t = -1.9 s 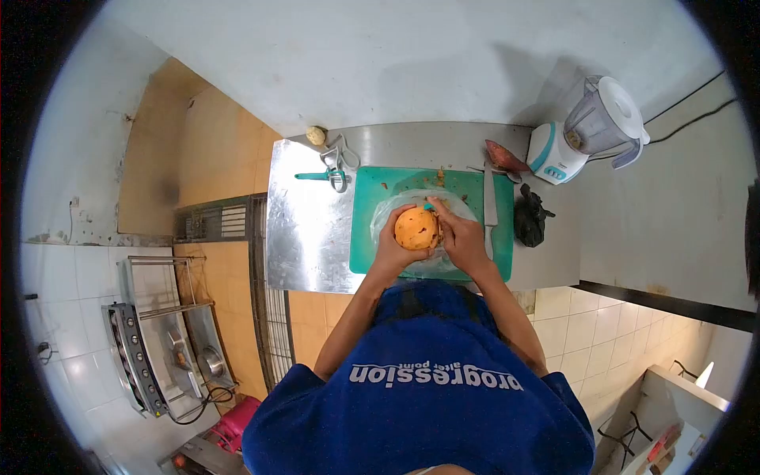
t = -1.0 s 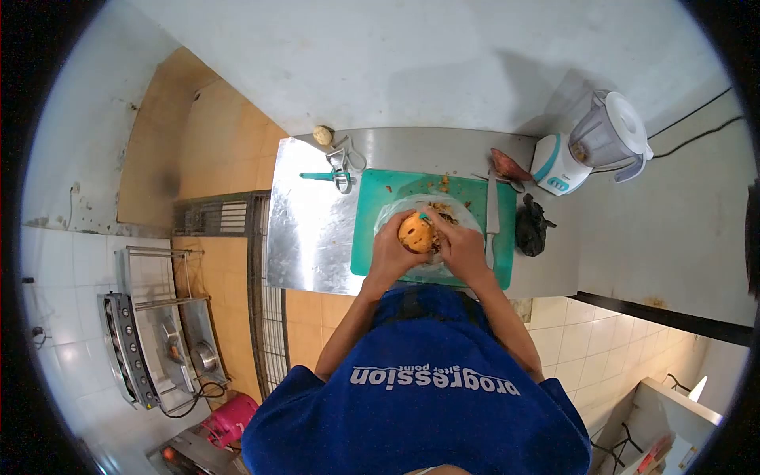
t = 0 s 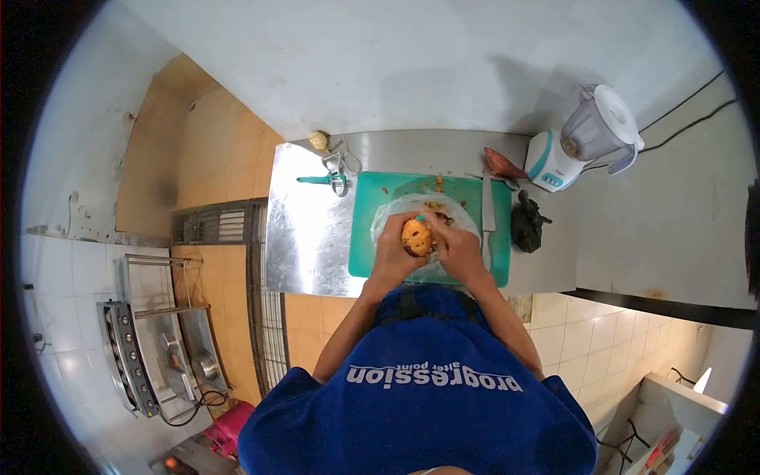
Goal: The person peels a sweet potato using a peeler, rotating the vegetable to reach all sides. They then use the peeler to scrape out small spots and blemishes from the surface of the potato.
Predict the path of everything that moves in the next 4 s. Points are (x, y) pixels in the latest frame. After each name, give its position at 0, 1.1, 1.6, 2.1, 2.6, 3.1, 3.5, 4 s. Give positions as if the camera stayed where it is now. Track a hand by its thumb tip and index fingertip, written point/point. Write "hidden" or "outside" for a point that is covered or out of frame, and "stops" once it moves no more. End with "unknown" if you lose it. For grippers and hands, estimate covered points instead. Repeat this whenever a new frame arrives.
partly peeled orange sweet potato: (417, 237) (410, 231) (408, 235) (418, 242) (414, 241) (438, 244) (428, 246) (405, 236)
teal straight peeler: (423, 220) (416, 215) (414, 221) (430, 214) (427, 223) (449, 219) (438, 220) (418, 226)
left hand: (427, 252)/(417, 214) (418, 233)/(410, 208) (424, 243)/(410, 215) (430, 252)/(421, 219) (423, 240)/(415, 221) (449, 244)/(435, 223) (436, 245)/(423, 225) (418, 239)/(406, 216)
right hand: (433, 233)/(420, 208) (430, 226)/(418, 199) (430, 236)/(413, 209) (442, 227)/(427, 202) (438, 237)/(423, 211) (457, 231)/(449, 209) (448, 234)/(437, 208) (429, 238)/(421, 207)

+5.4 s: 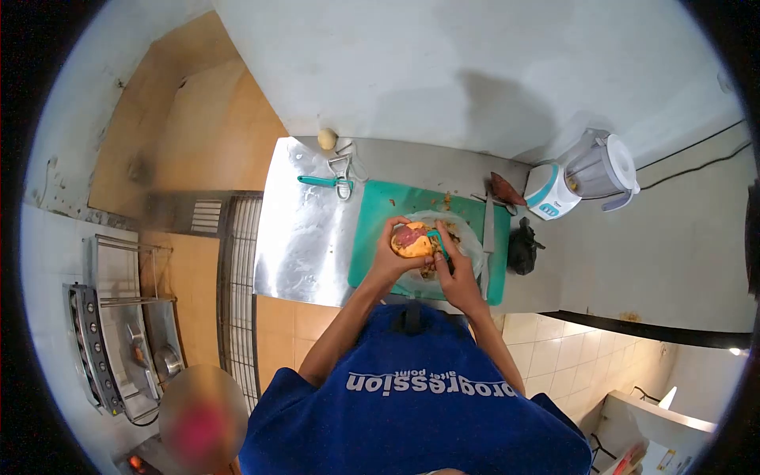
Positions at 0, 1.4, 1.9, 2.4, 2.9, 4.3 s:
partly peeled orange sweet potato: (412, 240) (422, 245) (425, 248) (428, 249) stops
teal straight peeler: (438, 240) (476, 242) (461, 250) (467, 245) (498, 246) (468, 255)
left hand: (431, 256)/(411, 220) (433, 252)/(421, 224) (439, 261)/(423, 226) (441, 264)/(424, 224) (442, 267)/(420, 232) (444, 268)/(421, 236)
right hand: (439, 253)/(440, 219) (467, 254)/(487, 218) (458, 259)/(458, 233) (464, 254)/(467, 236) (476, 259)/(478, 245) (474, 262)/(457, 267)

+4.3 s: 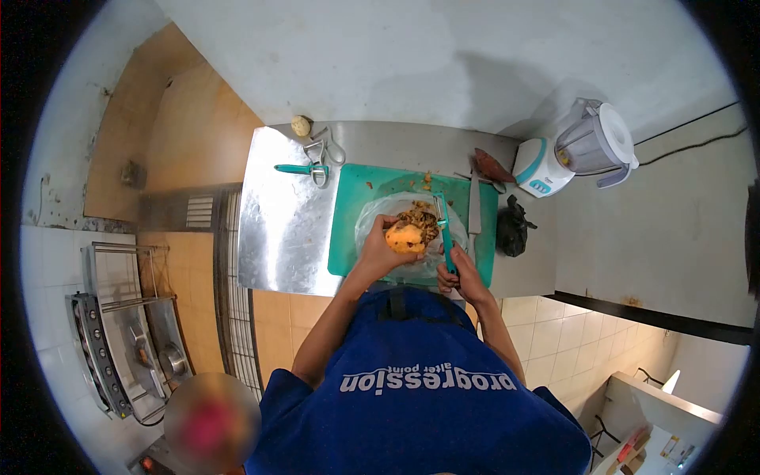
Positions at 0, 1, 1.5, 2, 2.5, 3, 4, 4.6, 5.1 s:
partly peeled orange sweet potato: (405, 237) (406, 236) (408, 235) (399, 223) (398, 220) (387, 223) (388, 221) (381, 214) (383, 211)
teal straight peeler: (446, 237) (446, 230) (433, 230) (426, 222) (426, 214) (409, 224) (411, 221) (408, 215) (414, 211)
left hand: (421, 253)/(396, 219) (423, 250)/(402, 215) (419, 251)/(411, 209) (402, 222)/(389, 192) (401, 229)/(385, 192) (405, 231)/(384, 198) (409, 230)/(383, 196) (411, 221)/(372, 193) (407, 215)/(369, 191)
right hand: (454, 246)/(436, 251) (447, 250)/(448, 242) (441, 251)/(441, 241) (426, 248)/(426, 227) (424, 234)/(429, 203) (416, 245)/(415, 217) (417, 241)/(417, 216) (410, 238)/(408, 216) (411, 234)/(413, 208)

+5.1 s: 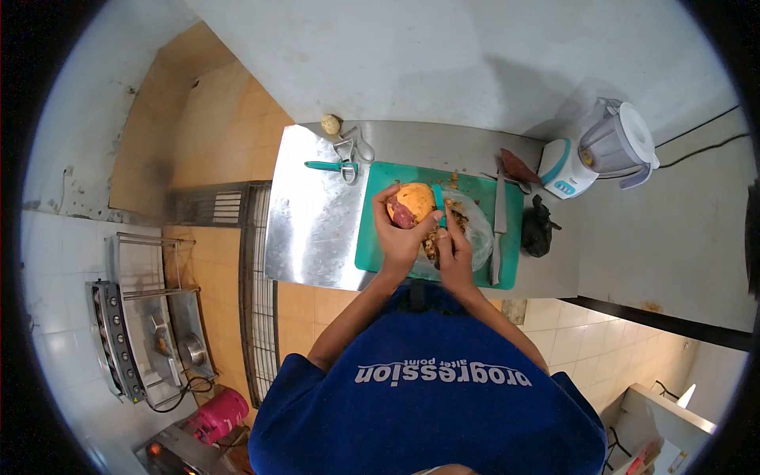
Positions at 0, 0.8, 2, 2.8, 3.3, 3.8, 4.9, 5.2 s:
partly peeled orange sweet potato: (411, 205) (417, 215) (416, 226) (417, 226) (413, 223) (415, 226) (415, 225) (409, 220)
teal straight peeler: (441, 207) (441, 212) (428, 242) (427, 244) (425, 237) (425, 244) (429, 243) (429, 235)
left hand: (434, 210)/(397, 186) (429, 228)/(411, 192) (429, 248)/(419, 203) (429, 247)/(418, 203) (426, 241)/(412, 198) (427, 249)/(417, 202) (430, 250)/(418, 200) (425, 246)/(413, 197)
right hand: (437, 229)/(440, 204) (449, 222)/(446, 192) (434, 248)/(443, 194) (435, 250)/(443, 194) (431, 247)/(441, 192) (432, 249)/(438, 192) (433, 251)/(444, 192) (434, 244)/(447, 187)

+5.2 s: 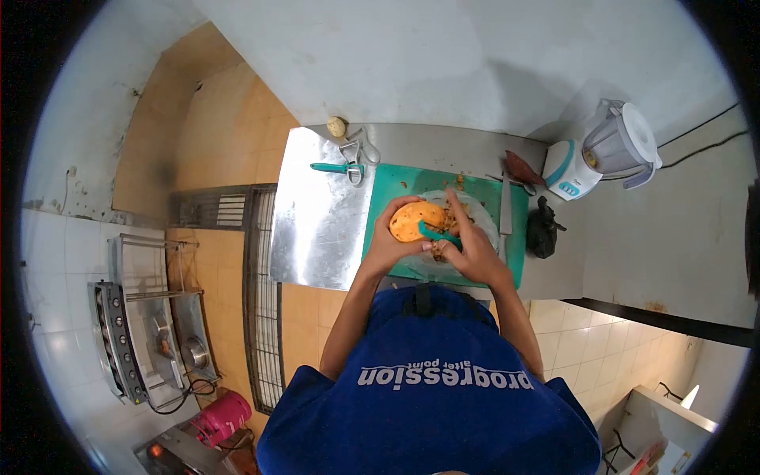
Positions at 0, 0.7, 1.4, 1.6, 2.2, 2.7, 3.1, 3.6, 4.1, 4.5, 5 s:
teal straight peeler: (437, 235) (441, 230) (439, 228) (439, 227) (441, 208) (442, 213) (435, 222) (437, 218) (438, 216) (425, 236) (425, 221)
left hand: (433, 246)/(420, 198) (430, 239)/(415, 195) (436, 234)/(414, 191) (436, 233)/(413, 192) (437, 234)/(415, 194) (437, 234)/(419, 195) (438, 236)/(420, 198) (433, 228)/(418, 202) (417, 215)/(419, 203) (405, 205)/(415, 202) (400, 201)/(407, 202)
right hand: (442, 244)/(454, 188) (448, 240)/(462, 189) (442, 227)/(433, 202) (441, 226)/(433, 205) (443, 221)/(441, 196) (447, 223)/(445, 202) (444, 232)/(442, 210) (446, 230)/(440, 209) (447, 231)/(441, 211) (437, 241)/(430, 219) (434, 233)/(429, 211)

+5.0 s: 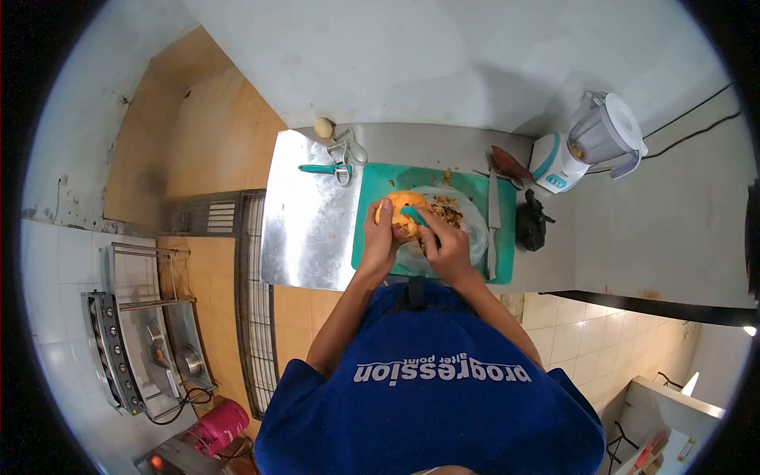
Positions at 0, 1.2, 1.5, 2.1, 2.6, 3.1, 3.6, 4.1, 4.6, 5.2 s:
partly peeled orange sweet potato: (401, 214) (407, 218) (411, 217) (407, 220) (416, 221) (408, 222) (416, 224) (432, 222) (424, 219) (416, 223)
teal straight peeler: (413, 215) (436, 201) (450, 194) (422, 213) (445, 202) (428, 210) (439, 200) (460, 194) (435, 212) (426, 224)
left hand: (387, 197)/(394, 198) (394, 203)/(400, 198) (413, 214)/(402, 197) (423, 234)/(402, 202) (427, 237)/(407, 201) (423, 231)/(403, 200) (423, 235)/(405, 202) (422, 231)/(423, 196) (438, 235)/(428, 195) (431, 243)/(422, 200)
right hand: (422, 226)/(417, 205) (439, 215)/(436, 196) (451, 208)/(448, 189) (435, 219)/(431, 199) (451, 214)/(448, 194) (437, 224)/(433, 204) (446, 213)/(444, 195) (458, 204)/(457, 191) (446, 218)/(443, 197) (438, 226)/(431, 210)

